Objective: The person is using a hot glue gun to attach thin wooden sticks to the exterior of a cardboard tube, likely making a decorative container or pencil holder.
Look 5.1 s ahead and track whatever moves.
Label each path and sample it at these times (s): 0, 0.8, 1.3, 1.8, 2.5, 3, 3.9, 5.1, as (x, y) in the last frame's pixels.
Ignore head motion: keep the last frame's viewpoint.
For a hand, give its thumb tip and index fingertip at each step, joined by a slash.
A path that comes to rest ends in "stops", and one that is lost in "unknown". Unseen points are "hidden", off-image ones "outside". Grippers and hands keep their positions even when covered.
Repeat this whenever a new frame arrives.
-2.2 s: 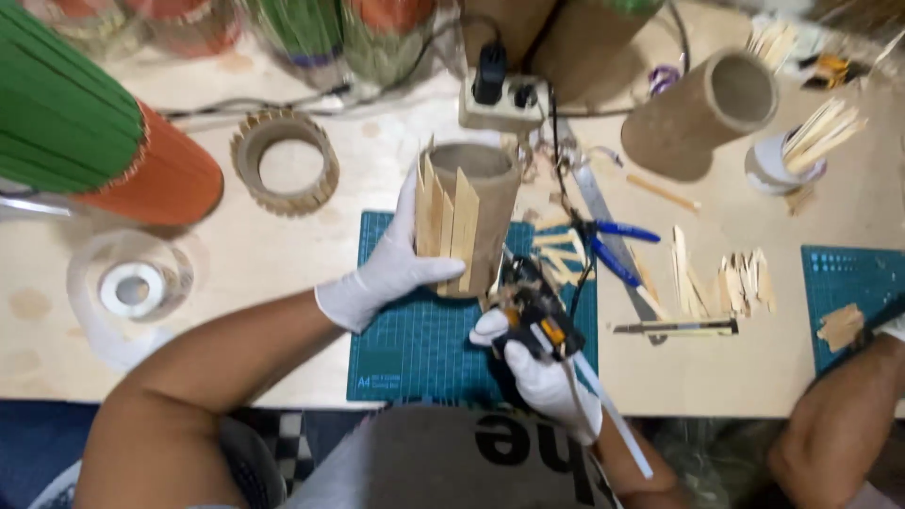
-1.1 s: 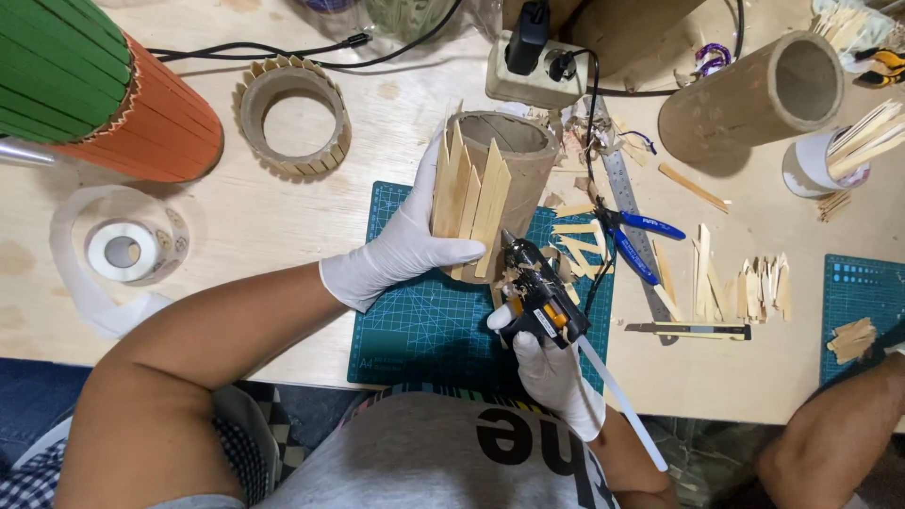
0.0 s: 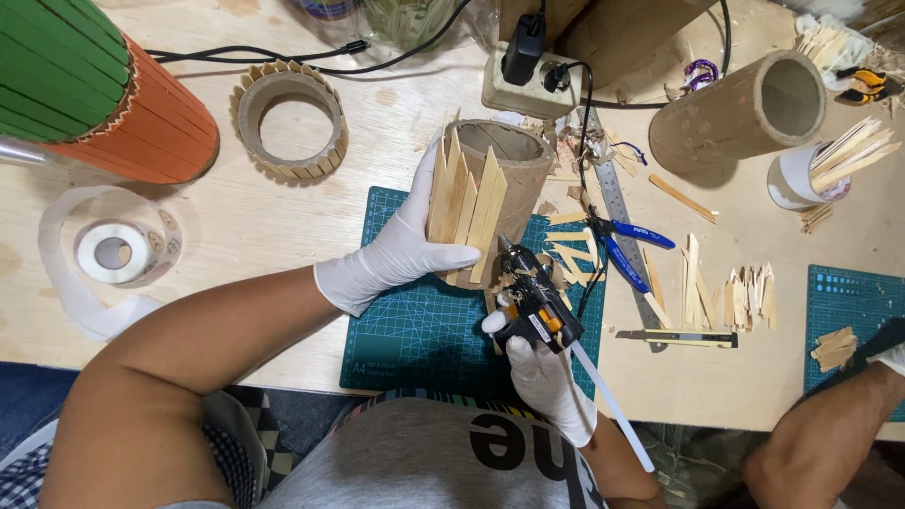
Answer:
black hot glue gun: (536, 303) (538, 302) (539, 303) (535, 298) (590, 288) (824, 73) (804, 90) (804, 90)
left hand: (482, 259)/(445, 132) (481, 262)/(444, 135) (481, 262)/(444, 135) (481, 262)/(443, 136) (485, 243)/(440, 127) (484, 239)/(452, 128) (481, 234)/(450, 128) (481, 245)/(444, 127)
right hand: (499, 333)/(500, 310) (510, 334)/(513, 305) (511, 336)/(514, 305) (509, 329)/(509, 300) (608, 322)/(600, 283) (817, 97)/(861, 51) (687, 266)/(693, 222) (538, 246)/(568, 179)

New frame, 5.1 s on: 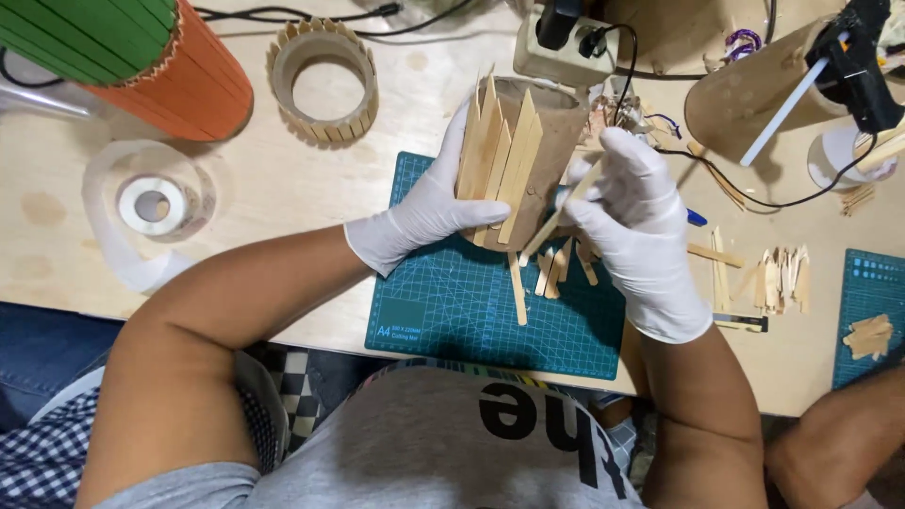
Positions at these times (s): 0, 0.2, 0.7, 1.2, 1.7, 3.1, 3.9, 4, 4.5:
thin pointed wooden stick: (560, 212) (547, 201) (541, 200) (533, 199) (533, 194) (531, 196) stops
left hand: (510, 207)/(475, 90) (508, 204)/(478, 92) (512, 221)/(480, 96) stops
right hand: (567, 210)/(602, 140) (555, 200)/(584, 139) (543, 190)/(570, 124) (539, 192)/(567, 120) (544, 207)/(574, 167) (515, 229)/(536, 178) (505, 255)/(549, 179) stops

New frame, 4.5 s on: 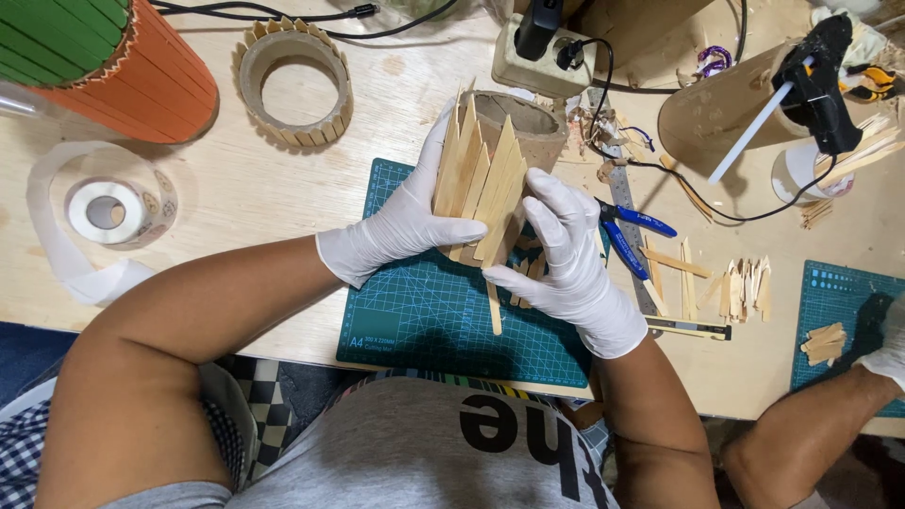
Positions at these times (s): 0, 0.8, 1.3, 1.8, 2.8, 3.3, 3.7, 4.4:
cardboard tube with glued wooden sticks: (495, 178) (494, 180) (500, 179) (499, 180) (497, 183) (499, 195) stops
thin pointed wooden stick: (505, 212) (503, 216) (505, 215) (499, 215) (498, 218) (505, 227) (504, 235) (499, 231)
left hand: (494, 238)/(461, 102) (496, 239)/(463, 101) (502, 250)/(465, 103) (507, 259)/(464, 108) (498, 258)/(459, 110) (498, 268)/(466, 119) (498, 279)/(469, 123) (499, 272)/(474, 119)
right hand: (481, 265)/(523, 197) (481, 267)/(519, 197) (479, 272)/(515, 197) (471, 275)/(505, 197) (471, 278)/(504, 196) (495, 264)/(546, 163) (488, 216)/(514, 166) (482, 214)/(513, 182)

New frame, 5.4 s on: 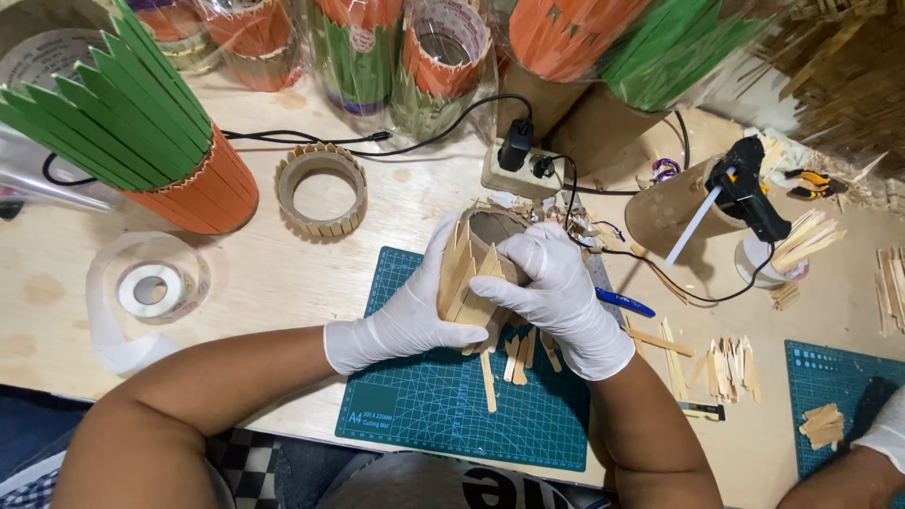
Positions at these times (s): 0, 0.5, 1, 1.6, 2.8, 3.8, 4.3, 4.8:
black hot glue gun: (744, 187) (744, 187) (744, 187) (744, 187) (744, 187) (770, 288) (561, 306) (533, 331)
thin pointed wooden stick: (484, 305) (485, 301) (485, 296) (489, 302) (483, 292) (484, 295) (480, 293) (474, 285)
left hand: (486, 338)/(459, 210) (489, 339)/(463, 212) (484, 325)/(456, 207) (488, 335)/(458, 209) (488, 322)/(447, 204) (487, 318)/(448, 205) (487, 319)/(448, 200) (479, 312)/(438, 201)
right hand: (470, 288)/(494, 260) (470, 281)/(495, 253) (470, 271)/(495, 240) (475, 367)/(521, 325) (609, 327)/(621, 298) (695, 310)/(712, 280) (523, 324)/(522, 296) (512, 351)/(518, 312)

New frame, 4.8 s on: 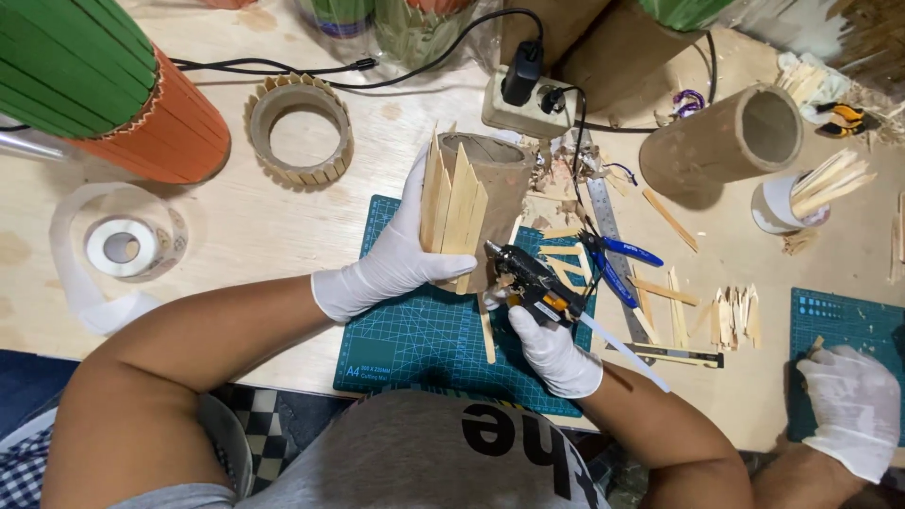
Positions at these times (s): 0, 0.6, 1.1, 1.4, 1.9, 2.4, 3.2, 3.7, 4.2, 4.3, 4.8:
right hand: (513, 304)/(520, 264) (514, 301)/(515, 261) (522, 299)/(522, 264) stops

